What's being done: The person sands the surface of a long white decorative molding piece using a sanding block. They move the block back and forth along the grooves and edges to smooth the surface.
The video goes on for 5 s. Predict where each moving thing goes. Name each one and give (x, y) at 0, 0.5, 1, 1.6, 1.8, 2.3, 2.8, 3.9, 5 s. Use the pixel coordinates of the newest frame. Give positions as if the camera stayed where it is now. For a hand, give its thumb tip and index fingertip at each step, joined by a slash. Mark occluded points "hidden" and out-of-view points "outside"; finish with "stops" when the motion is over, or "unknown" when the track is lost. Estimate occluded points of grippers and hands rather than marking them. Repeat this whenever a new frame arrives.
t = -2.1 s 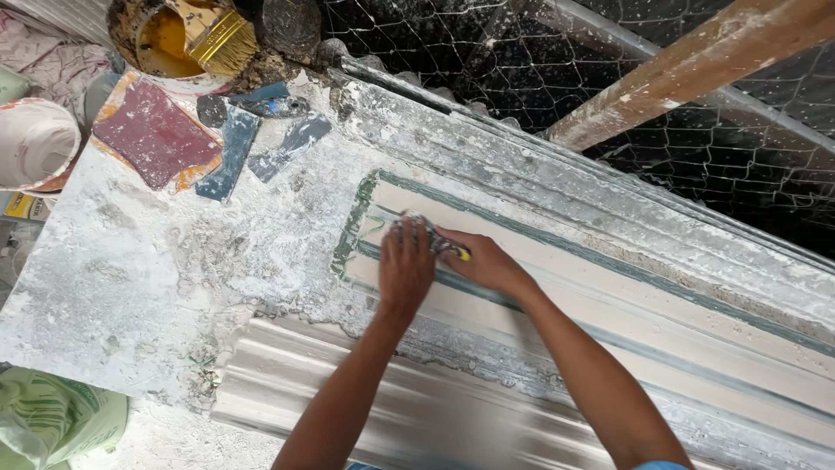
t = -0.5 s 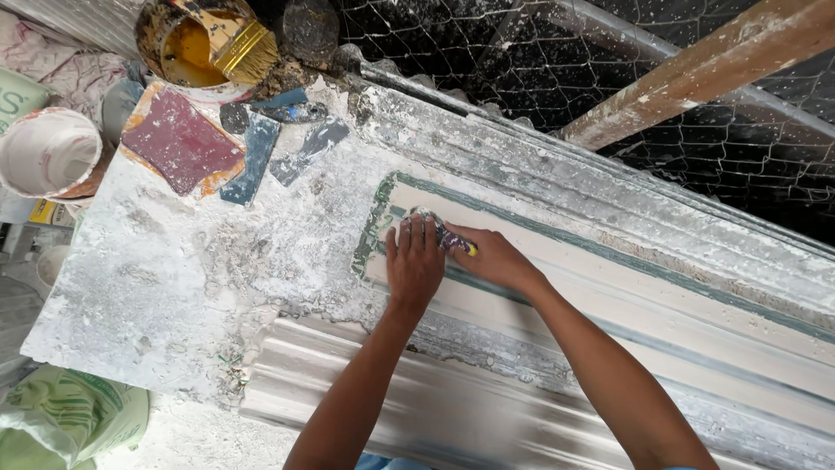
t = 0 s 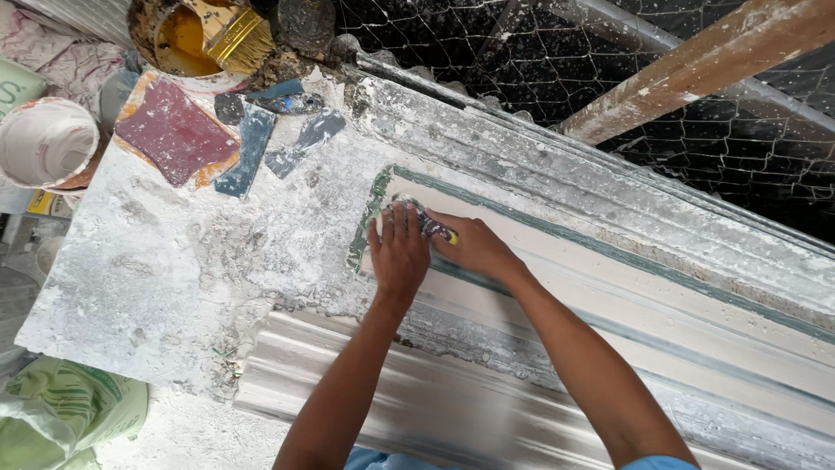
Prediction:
small scraper with purple and yellow handle: (425, 222) (430, 223) (430, 227) (432, 237) (436, 238) (372, 176) (355, 141) (373, 145) (393, 148)
left hand: (429, 232)/(413, 208) (429, 231)/(412, 205) (426, 236)/(410, 205) (419, 243)/(418, 212) (444, 260)/(433, 223) (361, 209)/(393, 173) (316, 143)/(359, 164) (331, 136)/(369, 165) (363, 150)/(391, 174)
right hand: (433, 240)/(426, 207) (442, 244)/(436, 215) (430, 242)/(427, 209) (430, 249)/(442, 226) (435, 287)/(439, 261) (517, 296)/(550, 285) (507, 251)/(561, 256) (495, 252)/(551, 259) (489, 247)/(546, 257)

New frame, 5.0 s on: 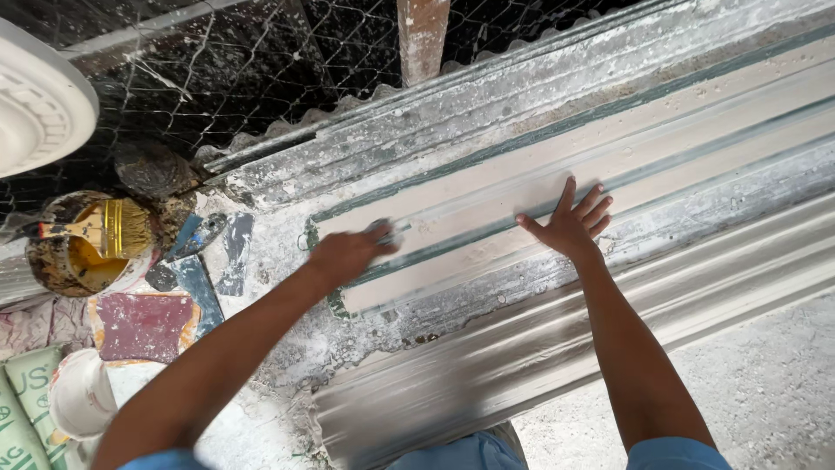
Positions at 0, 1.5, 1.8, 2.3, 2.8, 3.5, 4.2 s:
small scraper with purple and yellow handle: (377, 235) (390, 229) (426, 213) (440, 201) (408, 219) stops
left hand: (359, 259)/(393, 253) (374, 245)/(404, 244) (422, 233)/(440, 228) (431, 216)/(456, 219) (384, 240)/(414, 243) (387, 238)/(418, 243) (405, 233)/(433, 236)
right hand: (519, 221)/(573, 180) (510, 228)/(562, 186) (507, 225)/(560, 185) (503, 228)/(557, 185) (504, 229)/(557, 187) (497, 231)/(554, 191) (492, 232)/(549, 190)

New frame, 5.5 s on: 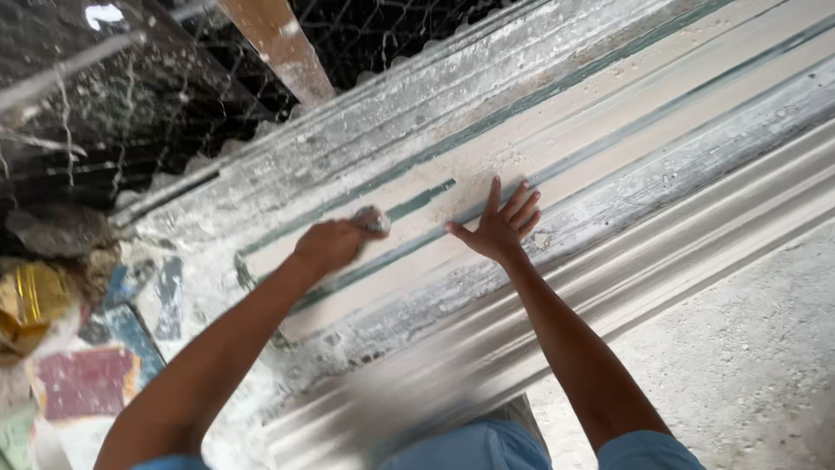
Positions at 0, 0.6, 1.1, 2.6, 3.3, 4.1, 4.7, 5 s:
small scraper with purple and yellow handle: (368, 222) (497, 174) (490, 186) (502, 170) (539, 141) (481, 169) (577, 112) (490, 174)
left hand: (358, 239)/(391, 236) (489, 200)/(512, 187) (482, 211)/(509, 196) (482, 186)/(514, 185) (525, 163)/(556, 158) (490, 180)/(506, 172) (563, 127)/(592, 127) (490, 187)/(514, 179)
right hand: (449, 227)/(501, 178) (627, 156)/(660, 105) (622, 155)/(659, 103) (619, 156)/(660, 101) (610, 157)/(653, 105) (600, 161)/(644, 110) stops

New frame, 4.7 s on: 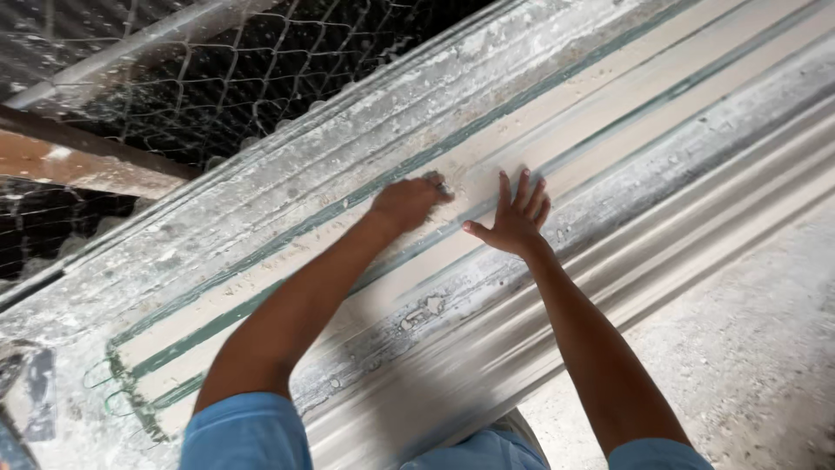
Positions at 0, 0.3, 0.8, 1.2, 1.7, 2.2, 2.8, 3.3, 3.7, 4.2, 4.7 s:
small scraper with purple and yellow handle: (432, 187) (342, 258) (353, 244) (361, 243) (374, 228) (428, 197) (473, 176) (460, 166) (477, 157) (471, 173) (442, 188)
left hand: (418, 203)/(450, 199) (342, 272)/(370, 260) (344, 257)/(375, 248) (356, 254)/(387, 249) (370, 245)/(398, 240) (418, 213)/(451, 200) (462, 200)/(485, 191) (456, 183)/(482, 170) (477, 173)/(495, 164) (465, 194)/(489, 182) (426, 209)/(461, 202)
right hand: (466, 228)/(508, 172) (463, 228)/(505, 171) (459, 231)/(499, 176) (457, 234)/(499, 178) (451, 232)/(492, 176) (520, 215)/(540, 159) (564, 173)/(590, 122) (571, 160)/(596, 108) stops

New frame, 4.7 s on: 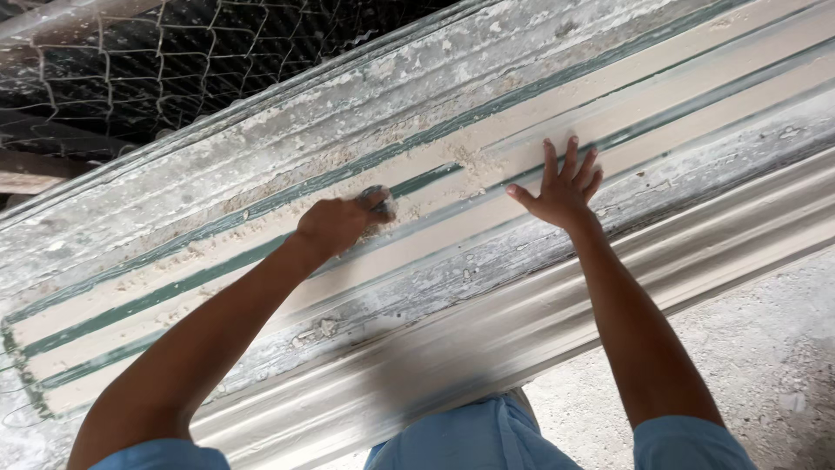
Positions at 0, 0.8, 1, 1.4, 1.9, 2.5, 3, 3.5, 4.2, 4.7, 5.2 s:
small scraper with purple and yellow handle: (374, 204) (350, 220) (424, 181) (451, 174) (469, 167) (470, 166) (468, 146) (511, 126) (521, 157) (517, 162) (550, 146)
left hand: (354, 222)/(393, 219) (337, 233)/(377, 229) (400, 205)/(428, 200) (434, 190)/(459, 189) (457, 182)/(480, 183) (466, 185)/(481, 186) (459, 166)/(481, 168) (499, 142)/(519, 143) (507, 181)/(536, 166) (505, 183)/(538, 168) (533, 167)/(570, 157)
right hand: (509, 193)/(547, 144) (504, 197)/(542, 150) (504, 198)/(543, 150) (503, 199)/(543, 150) (505, 196)/(545, 147) (501, 200)/(540, 150) (502, 194)/(542, 144) (498, 189)/(536, 145) (723, 108)/(749, 60) (717, 117)/(746, 66) (714, 121)/(744, 71)

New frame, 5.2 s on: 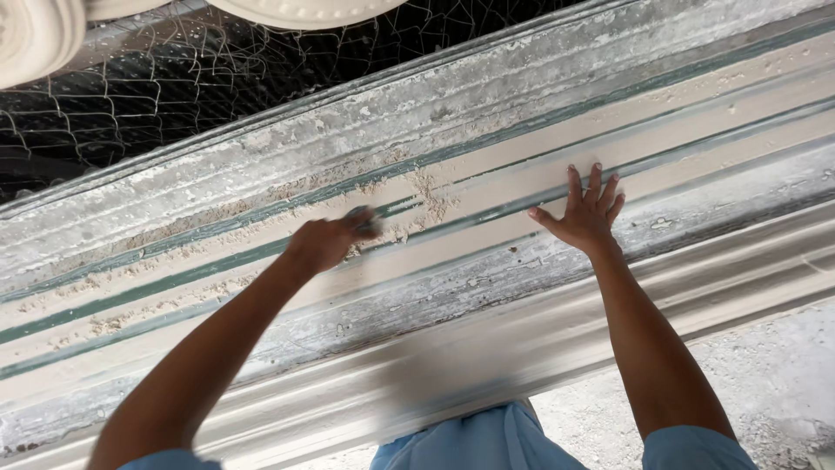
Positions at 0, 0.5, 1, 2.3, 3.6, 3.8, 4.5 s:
small scraper with purple and yellow handle: (360, 222) (358, 216) (409, 202) (442, 184) (476, 175) (536, 162) (554, 171)
left hand: (341, 240)/(380, 233) (337, 234)/(352, 236) (390, 217)/(418, 217) (431, 196)/(453, 198) (458, 190)/(492, 188) (525, 177)/(565, 168) (534, 190)/(566, 188)
right hand: (531, 213)/(572, 166) (529, 215)/(572, 167) (524, 218)/(568, 171) (511, 215)/(557, 170) (529, 220)/(568, 172) (618, 208)/(644, 160) (780, 143)/(812, 104)

